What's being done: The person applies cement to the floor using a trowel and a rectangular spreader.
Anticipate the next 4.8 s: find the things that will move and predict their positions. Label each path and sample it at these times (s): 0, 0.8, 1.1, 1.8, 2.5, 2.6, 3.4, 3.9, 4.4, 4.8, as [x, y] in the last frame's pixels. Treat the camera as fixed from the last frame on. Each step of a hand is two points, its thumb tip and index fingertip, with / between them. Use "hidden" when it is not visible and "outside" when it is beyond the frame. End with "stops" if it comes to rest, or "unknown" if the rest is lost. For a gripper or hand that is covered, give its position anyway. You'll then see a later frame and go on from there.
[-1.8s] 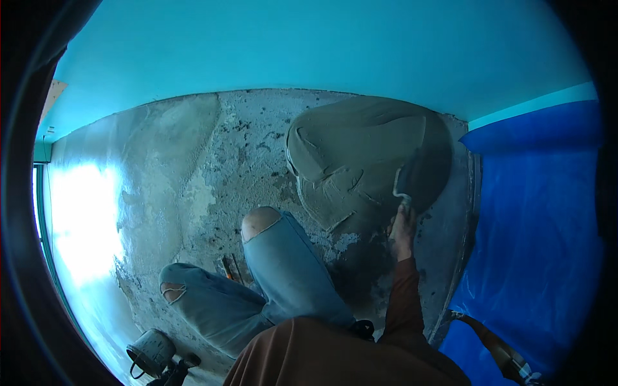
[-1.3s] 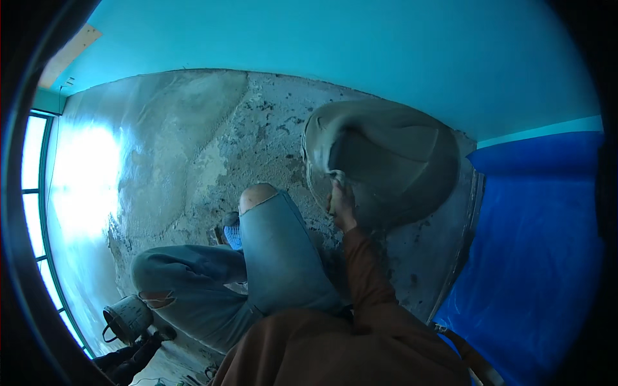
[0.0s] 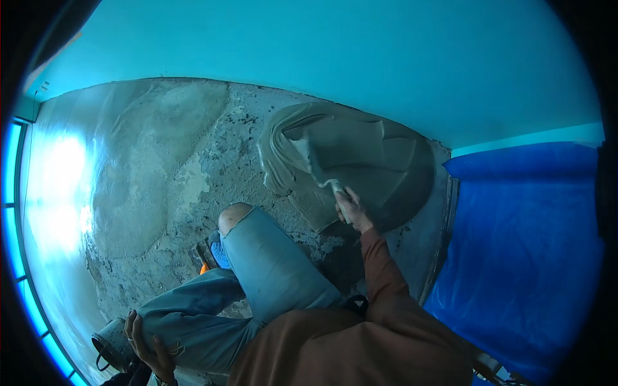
pointed metal trowel: [320, 172] [361, 175] [295, 156] [325, 190] [333, 142] [333, 140] [231, 120] [210, 129] [202, 120] [206, 110]
left hand: [156, 337]/[137, 317] [151, 333]/[133, 314] [153, 335]/[135, 315] [153, 340]/[136, 320] [153, 342]/[137, 324] [153, 342]/[137, 323] [162, 351]/[145, 333] unknown
right hand: [336, 190]/[335, 189] [363, 191]/[362, 194] [299, 166]/[299, 172] [310, 205]/[317, 206] [318, 155]/[326, 154] [317, 153]/[325, 153] [233, 139]/[239, 138] [216, 147]/[222, 147] [204, 134]/[212, 131] [208, 127]/[213, 115]

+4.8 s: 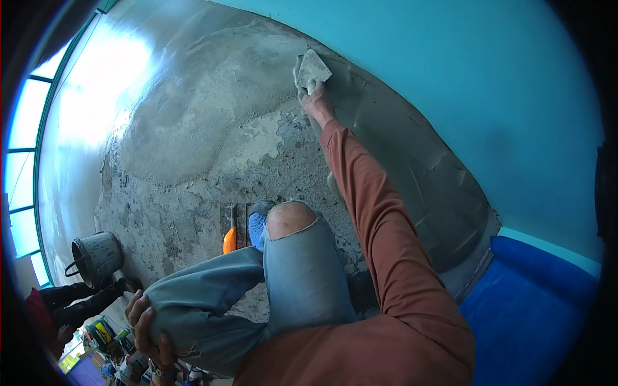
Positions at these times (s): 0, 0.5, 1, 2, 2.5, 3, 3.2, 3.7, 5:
pointed metal trowel: [312, 73] [355, 91] [374, 98] [336, 117] [393, 128] [411, 119] [397, 123] [352, 191] [327, 76]
right hand: [307, 92]/[317, 82] [353, 110]/[360, 103] [391, 111]/[399, 104] [360, 124]/[365, 129] [413, 150]/[422, 149] [429, 132]/[438, 134] [418, 134]/[428, 137] [382, 196]/[392, 194] [342, 81]/[355, 88]

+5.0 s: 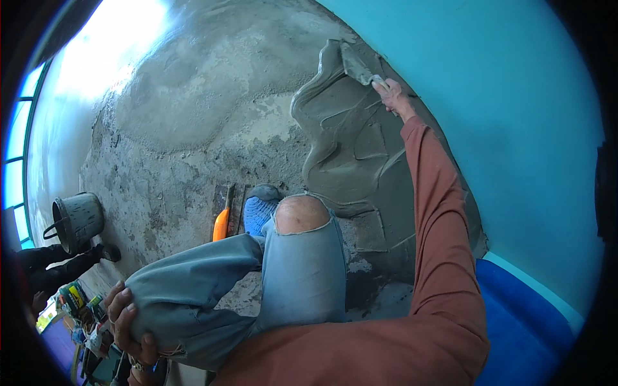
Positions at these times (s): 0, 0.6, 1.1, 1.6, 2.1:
pointed metal trowel: [358, 69] [340, 114] [395, 83] [354, 122] [411, 108]
right hand: [373, 78]/[384, 88] [360, 141]/[370, 138] [409, 100]/[420, 104] [383, 141]/[391, 139] [427, 125]/[434, 132]

